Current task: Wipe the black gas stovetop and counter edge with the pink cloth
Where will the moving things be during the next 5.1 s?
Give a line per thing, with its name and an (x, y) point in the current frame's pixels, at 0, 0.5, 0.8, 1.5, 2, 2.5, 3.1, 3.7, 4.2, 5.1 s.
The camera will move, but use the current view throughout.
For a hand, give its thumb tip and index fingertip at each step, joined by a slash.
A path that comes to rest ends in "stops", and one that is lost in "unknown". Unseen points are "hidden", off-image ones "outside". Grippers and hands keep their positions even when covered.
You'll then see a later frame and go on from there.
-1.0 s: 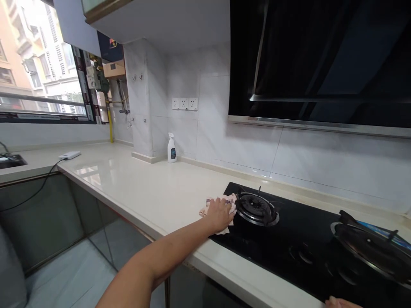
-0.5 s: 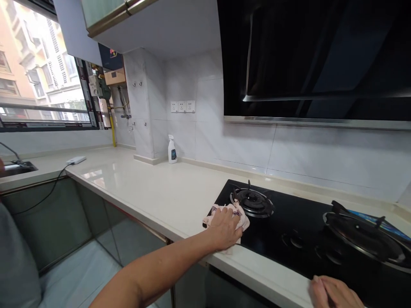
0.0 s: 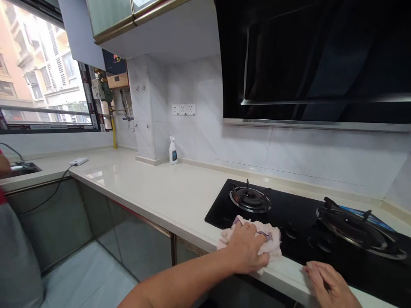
pink cloth: (254, 240) (267, 255) (253, 239) (354, 282) outside (348, 286) (257, 252) outside outside (243, 244)
left hand: (269, 256)/(265, 241) (250, 233)/(252, 218) (205, 209)/(206, 208) stops
right hand: (314, 268)/(306, 269) (283, 260)/(280, 240) (223, 252)/(226, 231) (324, 273)/(316, 257) outside (327, 274)/(341, 265) (251, 258)/(257, 242) outside outside (234, 251)/(241, 236)

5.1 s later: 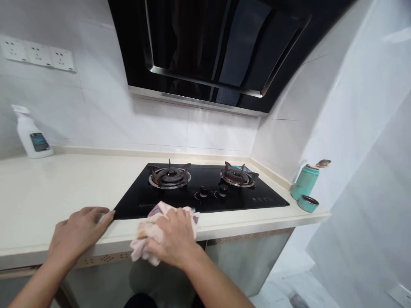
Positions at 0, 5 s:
pink cloth: (159, 228) (134, 188)
right hand: (148, 242)/(157, 222) (127, 191)/(125, 187)

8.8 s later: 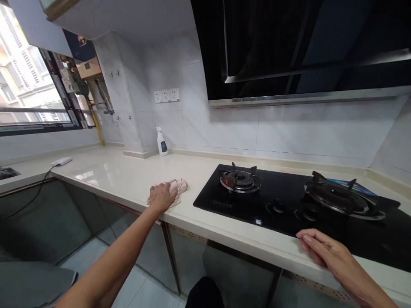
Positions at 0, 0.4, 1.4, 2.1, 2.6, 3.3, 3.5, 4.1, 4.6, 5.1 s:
pink cloth: (170, 191) (188, 212) (256, 212) (155, 193) (181, 212) (272, 246) (219, 227) (166, 203) (278, 242) (257, 241)
left hand: (176, 189)/(170, 186) (187, 210)/(184, 210) (265, 218)/(263, 207) (160, 190)/(160, 186) (179, 214)/(178, 211) (272, 261)/(267, 244) (217, 233)/(215, 222) (167, 204)/(164, 201) (286, 256)/(278, 246) (235, 209)/(234, 201)
right hand: (301, 234)/(295, 238) (299, 233)/(293, 237) (299, 235)/(295, 238) (303, 235)/(299, 237) (302, 236)/(295, 235) (305, 233)/(301, 234) (304, 233)/(300, 234) (301, 232)/(295, 234) (301, 229)/(296, 234) (237, 249)/(245, 224)

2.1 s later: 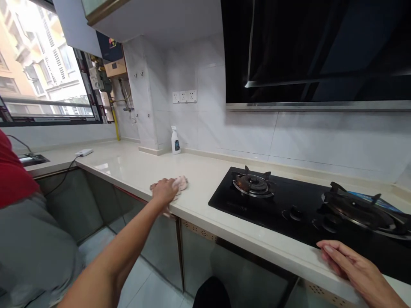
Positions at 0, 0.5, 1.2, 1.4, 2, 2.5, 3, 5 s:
pink cloth: (171, 188) (197, 208) (290, 251) (235, 227) (182, 198) (297, 248) (274, 245) (291, 250)
left hand: (177, 185)/(176, 182) (195, 210)/(194, 207) (290, 266)/(284, 249) (233, 232)/(231, 222) (184, 199)/(180, 197) (305, 263)/(297, 252) (254, 211)/(252, 202) unknown
right hand: (324, 244)/(318, 246) (324, 245)/(314, 243) (327, 243)/(321, 244) (325, 243)/(319, 243) (323, 241)/(314, 243) (323, 238)/(316, 242) (253, 250)/(262, 227) (288, 273)/(286, 245)

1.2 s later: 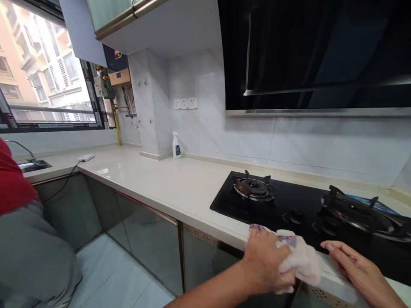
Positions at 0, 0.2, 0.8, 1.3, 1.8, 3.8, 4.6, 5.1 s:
pink cloth: (292, 255) (237, 231) (184, 203) (298, 252) (276, 249) (293, 255) outside (321, 307)
left hand: (293, 271)/(286, 253) (235, 236)/(233, 226) (186, 204)/(182, 202) (307, 267)/(299, 256) (255, 214)/(253, 206) unknown
right hand: (328, 246)/(322, 248) (326, 246)/(320, 247) (324, 244)/(315, 247) (324, 240)/(317, 246) (255, 254)/(263, 231) (291, 278)/(288, 249) outside (313, 302)/(327, 294)

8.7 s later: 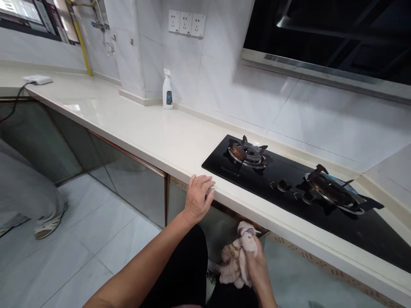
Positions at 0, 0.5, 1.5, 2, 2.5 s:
pink cloth: (239, 255) (243, 243) (172, 189) (205, 208) (243, 229)
left hand: (211, 192)/(216, 187) (210, 244)/(223, 247) (179, 185)/(174, 183) unknown
right hand: (243, 243)/(246, 232) (247, 239)/(248, 226) (268, 201)/(267, 197) (267, 199)/(267, 196) (271, 201)/(269, 198)

